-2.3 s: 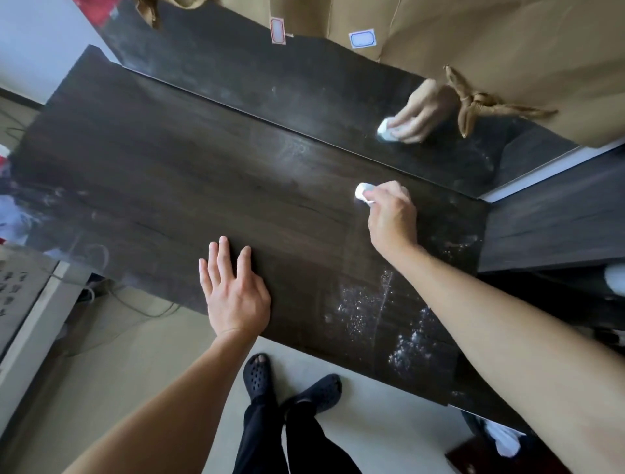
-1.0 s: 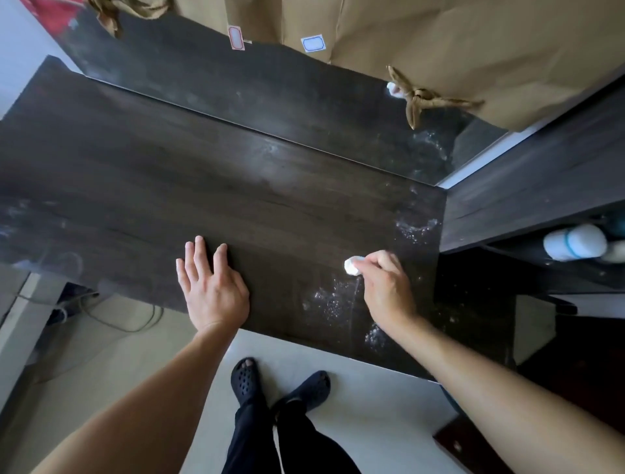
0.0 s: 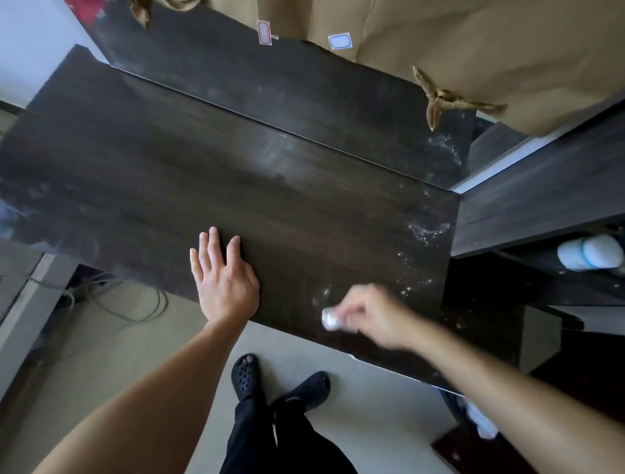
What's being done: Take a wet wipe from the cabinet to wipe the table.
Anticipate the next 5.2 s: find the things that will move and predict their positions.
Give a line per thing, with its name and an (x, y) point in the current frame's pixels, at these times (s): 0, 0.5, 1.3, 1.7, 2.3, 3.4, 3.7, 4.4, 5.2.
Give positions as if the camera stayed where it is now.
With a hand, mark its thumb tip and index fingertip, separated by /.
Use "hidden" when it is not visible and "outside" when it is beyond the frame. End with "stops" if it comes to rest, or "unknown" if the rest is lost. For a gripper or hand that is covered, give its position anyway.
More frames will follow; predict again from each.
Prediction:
crumpled white wet wipe: (331, 319) (315, 320) (317, 372) (326, 370) (398, 176) (419, 191) (376, 261) (387, 279) (400, 301)
left hand: (235, 261)/(230, 242) (236, 261)/(230, 242) (235, 263)/(235, 245) (259, 305)/(265, 289) (303, 289)/(295, 272) stops
right hand: (334, 316)/(332, 315) (332, 325)/(312, 327) (338, 369)/(313, 369) (347, 379)/(322, 361) (417, 191)/(399, 180) (429, 192)/(426, 176) (391, 272)/(378, 272) (436, 232)/(435, 220) (407, 303)/(400, 302)

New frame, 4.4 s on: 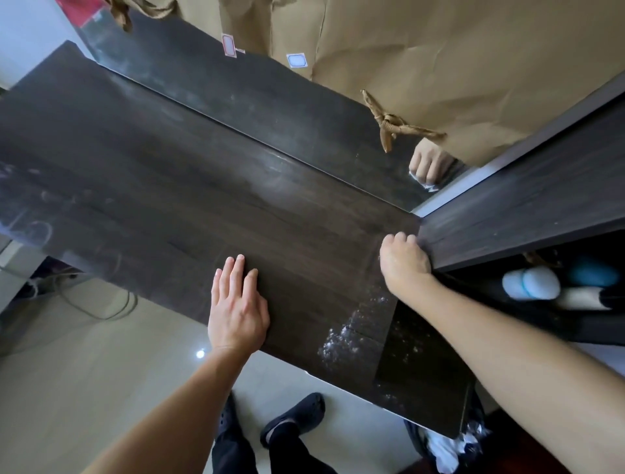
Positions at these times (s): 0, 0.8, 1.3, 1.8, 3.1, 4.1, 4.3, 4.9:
crumpled white wet wipe: (338, 293) (348, 315) (309, 376) (294, 355) (353, 385) (371, 273) (318, 351) (447, 399)
left hand: (252, 293)/(248, 275) (254, 292)/(250, 275) (253, 295)/(250, 276) (254, 296)/(250, 276) (254, 294)/(250, 274) (254, 294)/(251, 274) (254, 295)/(252, 274) (326, 334)/(322, 315)
right hand: (392, 251)/(393, 240) (355, 319)/(348, 316) (322, 383)/(307, 387) (314, 370)/(293, 362) (369, 391)/(352, 384) (382, 296)/(368, 269) (330, 365)/(313, 344) (456, 412)/(447, 404)

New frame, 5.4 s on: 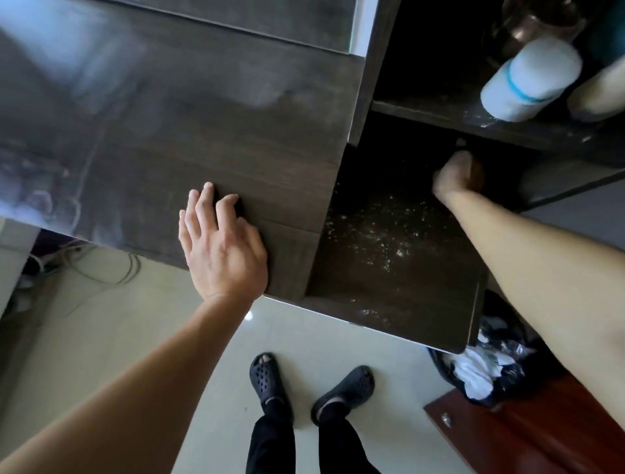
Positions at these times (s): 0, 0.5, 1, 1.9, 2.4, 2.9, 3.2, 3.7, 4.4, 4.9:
crumpled white wet wipe: (461, 145) (374, 178) (353, 224) (344, 208) (336, 223) (333, 231) (317, 365) (380, 188) (351, 273) (416, 172)
right hand: (447, 165)/(458, 160) (384, 183)/(374, 178) (364, 213)/(356, 216) (342, 205)/(350, 202) (355, 234)/(342, 217) (344, 256)/(338, 234) (334, 361)/(320, 371) (394, 209)/(378, 185) (370, 298)/(344, 279) (420, 177)/(413, 190)

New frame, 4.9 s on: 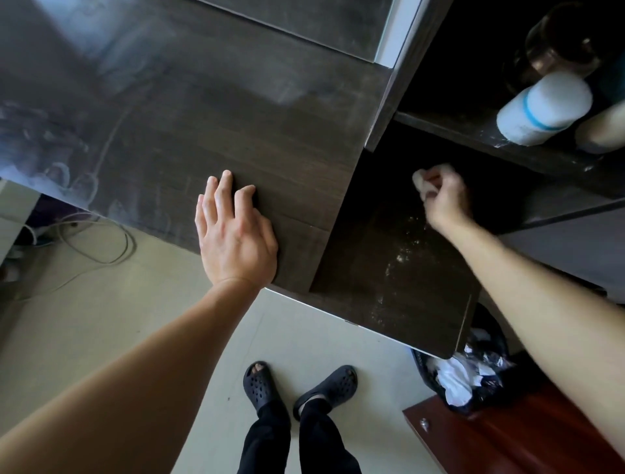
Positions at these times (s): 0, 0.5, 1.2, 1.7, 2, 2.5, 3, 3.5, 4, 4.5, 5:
crumpled white wet wipe: (423, 183) (398, 228) (383, 295) (362, 337) (401, 260) (453, 167) (421, 232) (415, 277) (388, 327) (372, 341) (412, 287)
left hand: (250, 210)/(245, 192) (250, 209)/(243, 190) (260, 214)/(249, 195) (303, 222)/(287, 197) stops
right hand: (426, 187)/(419, 199) (411, 231)/(397, 227) (396, 287)/(382, 285) (366, 349)/(356, 351) (411, 266)/(401, 251) (463, 172)/(469, 164) (435, 233)/(422, 229) (434, 280)/(416, 264) (399, 338)/(393, 334) (395, 343)/(377, 340) (479, 173)/(478, 168)

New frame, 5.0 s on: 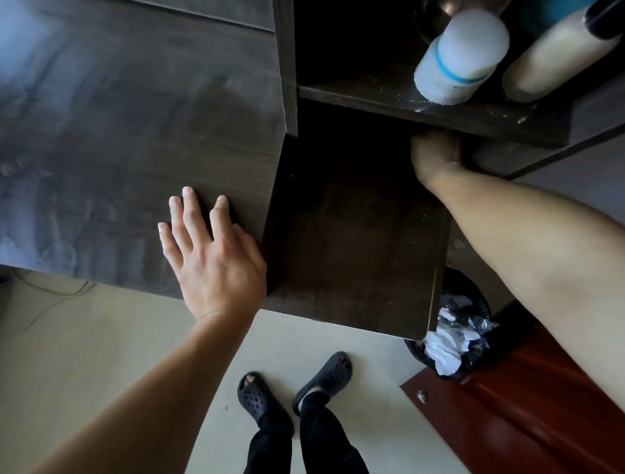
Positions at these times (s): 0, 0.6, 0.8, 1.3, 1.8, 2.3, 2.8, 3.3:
crumpled white wet wipe: (374, 271) (410, 204) (385, 250) (425, 224) (410, 246) (381, 297) (310, 177) hidden
left hand: (229, 229)/(215, 203) (228, 228)/(215, 204) (228, 229)/(215, 203) (229, 228)/(216, 204) (229, 229)/(215, 203) (229, 229)/(215, 205) (188, 224)/(181, 199) (190, 229)/(187, 203)
right hand: (427, 140)/(426, 134) (431, 219)/(411, 209) (407, 267)/(385, 254) (454, 244)/(433, 223) (437, 271)/(421, 251) (393, 331)/(387, 301) (317, 192)/(316, 175) (306, 189)/(298, 199)

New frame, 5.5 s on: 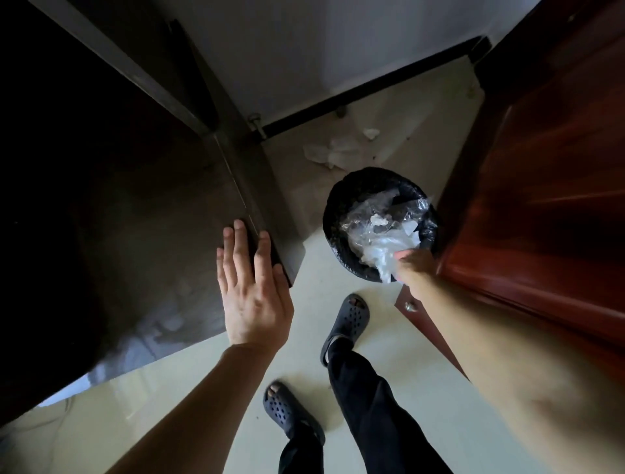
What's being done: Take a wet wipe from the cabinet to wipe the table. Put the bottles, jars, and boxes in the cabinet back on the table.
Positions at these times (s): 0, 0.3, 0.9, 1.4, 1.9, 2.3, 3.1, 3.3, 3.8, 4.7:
left hand: (270, 264)/(260, 238) (257, 282)/(255, 246) outside unknown
right hand: (399, 264)/(396, 259) (392, 287)/(385, 283) (204, 405)/(181, 441) unknown

